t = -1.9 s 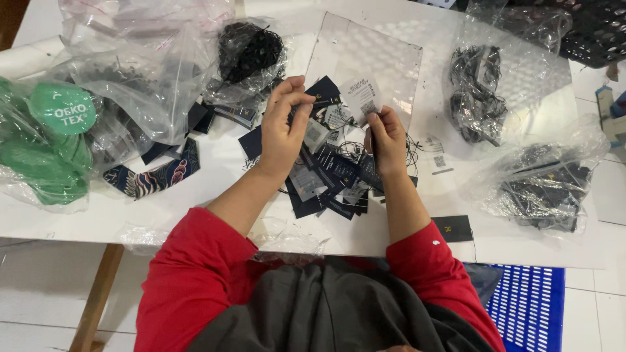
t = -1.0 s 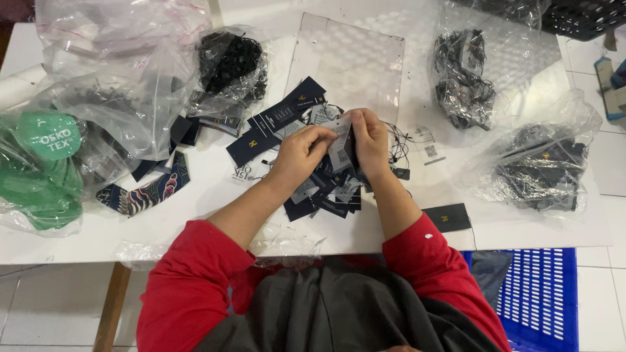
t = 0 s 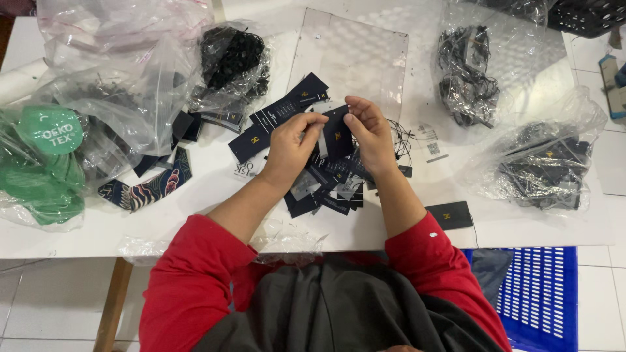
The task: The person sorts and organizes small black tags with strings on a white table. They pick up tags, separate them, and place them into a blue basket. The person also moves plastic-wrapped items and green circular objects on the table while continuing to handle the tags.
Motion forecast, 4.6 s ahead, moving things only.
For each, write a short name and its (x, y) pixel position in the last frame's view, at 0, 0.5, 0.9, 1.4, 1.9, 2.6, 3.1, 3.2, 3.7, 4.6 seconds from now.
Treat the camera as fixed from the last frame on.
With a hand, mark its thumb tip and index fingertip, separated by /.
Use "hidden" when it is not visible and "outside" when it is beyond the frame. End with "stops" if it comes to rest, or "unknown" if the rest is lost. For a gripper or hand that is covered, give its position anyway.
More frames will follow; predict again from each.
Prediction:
navy hang tag with gold logo: (338, 134) (339, 133) (339, 134) (339, 130) (336, 133) (328, 128) (326, 135) (328, 136) (320, 143) (321, 145)
translucent QR code tag: (322, 140) (324, 140) (323, 134) (323, 126) hidden hidden hidden hidden (320, 112) (300, 147)
left hand: (320, 125)/(324, 120) (319, 125)/(323, 119) (320, 122)/(324, 116) (313, 117)/(317, 110) (318, 120)/(318, 106) (316, 123)/(317, 104) (319, 123)/(318, 111) (320, 125)/(319, 114) (323, 127)/(320, 102) (319, 124)/(317, 108)
right hand: (348, 118)/(347, 100) (349, 115)/(346, 110) (345, 118)/(336, 117) (347, 118)/(339, 111) (341, 121)/(336, 115) (328, 131)/(325, 115) (333, 132)/(326, 119) (335, 127)/(327, 120) (338, 127)/(350, 118) (420, 102)/(428, 93)

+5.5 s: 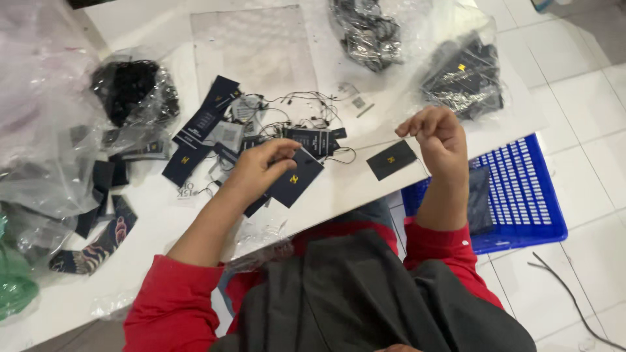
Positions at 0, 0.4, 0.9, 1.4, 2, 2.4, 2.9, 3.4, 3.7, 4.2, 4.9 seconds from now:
navy hang tag with gold logo: (294, 179) (340, 189) (344, 182) (345, 180) (350, 187) (355, 205) (294, 201) (315, 179) (323, 149) (303, 135) (286, 122)
black tag string: (367, 146) (379, 184) (379, 184) (379, 184) (379, 184) (390, 199) (343, 127) (322, 118) (326, 127) (318, 115) (307, 99)
black hang tag with gold logo and string: (391, 159) (391, 159) (391, 159) (391, 159) (391, 159) (422, 174) (342, 191) stops
left hand: (292, 165)/(294, 146) (347, 177)/(355, 164) (345, 172)/(354, 162) (346, 172)/(353, 161) (356, 172)/(361, 165) (379, 172)/(386, 156) (318, 143)/(320, 129) (312, 137)/(313, 115) (328, 169)/(328, 136) (299, 128)/(302, 117) (287, 119)/(282, 101)
right hand: (421, 134)/(429, 133) (430, 174)/(454, 152) (421, 185)/(416, 184) (419, 183)/(411, 187) (418, 184)/(410, 187) (435, 151)/(429, 147) (367, 140)/(365, 135) (321, 111)/(327, 125) (328, 107)/(330, 119) (320, 119)/(319, 111) (319, 99)/(321, 95)

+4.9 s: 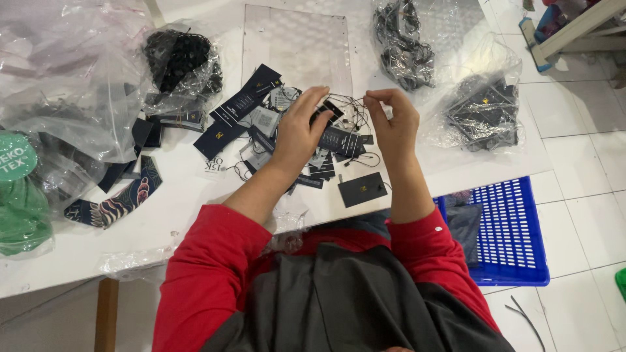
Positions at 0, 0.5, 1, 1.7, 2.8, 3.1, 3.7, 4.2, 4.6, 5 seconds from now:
translucent QR code tag: hidden hidden (381, 109) (354, 124) (368, 127) (380, 118) (372, 133) (370, 140) stops
black tag string: (347, 99) (344, 117) hidden hidden hidden hidden hidden hidden hidden hidden
left hand: (330, 113)/(329, 95) (336, 119)/(336, 112) (332, 115)/(330, 109) (343, 122)/(343, 115) (351, 129)/(353, 123) (350, 130)/(350, 124) (357, 140)/(358, 133) (354, 131)/(352, 123) (351, 126)/(347, 121) (350, 127)/(347, 122)
right hand: (362, 100)/(365, 97) (358, 106)/(356, 110) (385, 114)/(391, 111) (363, 138)/(364, 117) (385, 126)/(386, 124) (400, 120)/(402, 119) (370, 135)/(372, 124) (370, 136)/(370, 126) (377, 129)/(372, 119) (376, 130)/(371, 122)

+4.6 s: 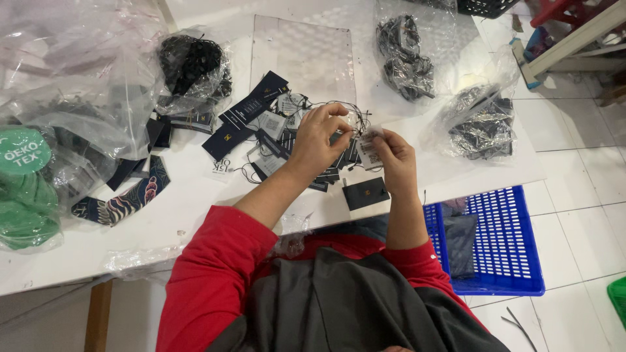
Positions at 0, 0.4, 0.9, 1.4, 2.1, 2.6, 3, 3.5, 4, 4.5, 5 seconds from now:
translucent QR code tag: (370, 148) (368, 150) (364, 150) (359, 146) (356, 148) (357, 156) (353, 154) (350, 161) (355, 161) (352, 162) (359, 161)
right hand: (375, 140)/(370, 131) (374, 141)/(369, 134) (366, 140)/(370, 129) (363, 136)/(358, 128) (360, 144)/(361, 129) (362, 142)/(362, 131) (358, 145)/(359, 135) (364, 146)/(362, 136) (368, 145)/(366, 138) (366, 142)/(368, 133) (374, 141)/(376, 134)

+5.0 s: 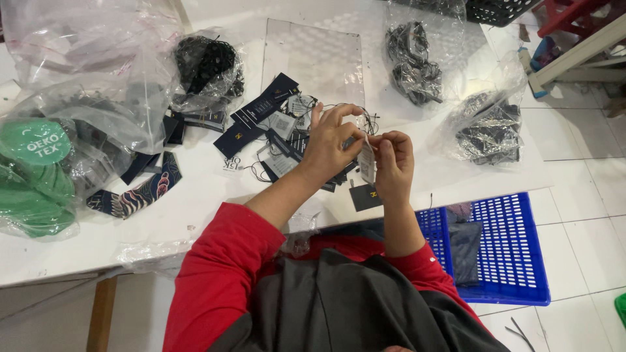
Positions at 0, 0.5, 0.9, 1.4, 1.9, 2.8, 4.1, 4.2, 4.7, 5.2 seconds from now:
navy hang tag with gold logo: hidden hidden hidden (355, 163) (387, 169) (380, 183) (359, 205) stops
translucent QR code tag: (367, 162) (359, 163) (367, 158) (368, 149) (392, 158) hidden (376, 222) (376, 222) hidden hidden
black tag string: hidden hidden hidden (393, 135) (417, 141) (428, 172) (399, 214) stops
translucent QR code tag: (280, 164) (280, 164) (280, 164) (280, 164) (280, 164) (280, 164) (280, 164) (280, 164) (280, 164) (255, 192)
left hand: (363, 143)/(358, 141) (369, 149)/(367, 146) (369, 146)/(369, 133) (364, 141)/(367, 132) (375, 177)/(388, 131) (375, 188)/(372, 179) (326, 141)/(331, 132) (315, 129)/(317, 120) (260, 163)/(261, 149) (237, 152)/(233, 146)
right hand: (381, 144)/(384, 137) (379, 148)/(386, 135) (386, 151)/(397, 138) (427, 128)/(446, 122) (455, 115)/(472, 118) (475, 156)/(485, 155) (407, 200)/(412, 186) (411, 201)/(416, 187) (342, 202)/(340, 189) (264, 200)/(256, 184)

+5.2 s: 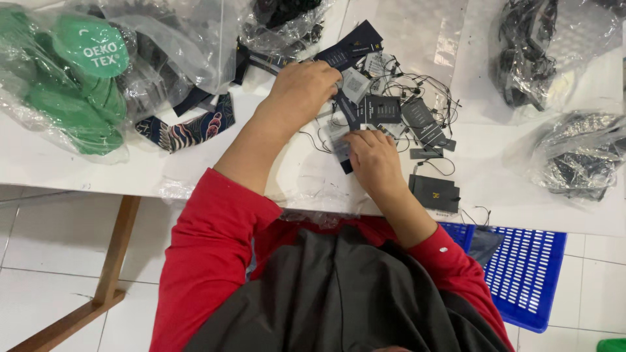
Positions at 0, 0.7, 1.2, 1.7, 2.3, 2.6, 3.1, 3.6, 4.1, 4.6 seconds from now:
translucent QR code tag: (339, 143) (359, 90) (401, 71) (397, 69) (395, 71) (413, 71) (407, 78) (399, 85) (426, 97) (392, 111)
narrow black tag: hidden hidden hidden hidden hidden hidden (344, 41) (338, 31) (339, 25) (385, 71)
left hand: (335, 93)/(333, 85) (351, 93)/(355, 80) (312, 115)/(313, 116) (361, 49)/(358, 39) (351, 31)/(356, 23) (339, 30)/(340, 21) (331, 61)/(335, 56) (326, 58)/(332, 50) (331, 59)/(335, 42) (367, 67)/(372, 58)
right hand: (343, 154)/(342, 135) (373, 97)/(376, 84) (408, 83)/(418, 69) (412, 74)/(418, 64) (421, 70)/(422, 64) (437, 66)/(439, 61) (431, 67)/(435, 56) (417, 71)/(418, 60) (432, 73)/(429, 67) (392, 75)/(394, 71)

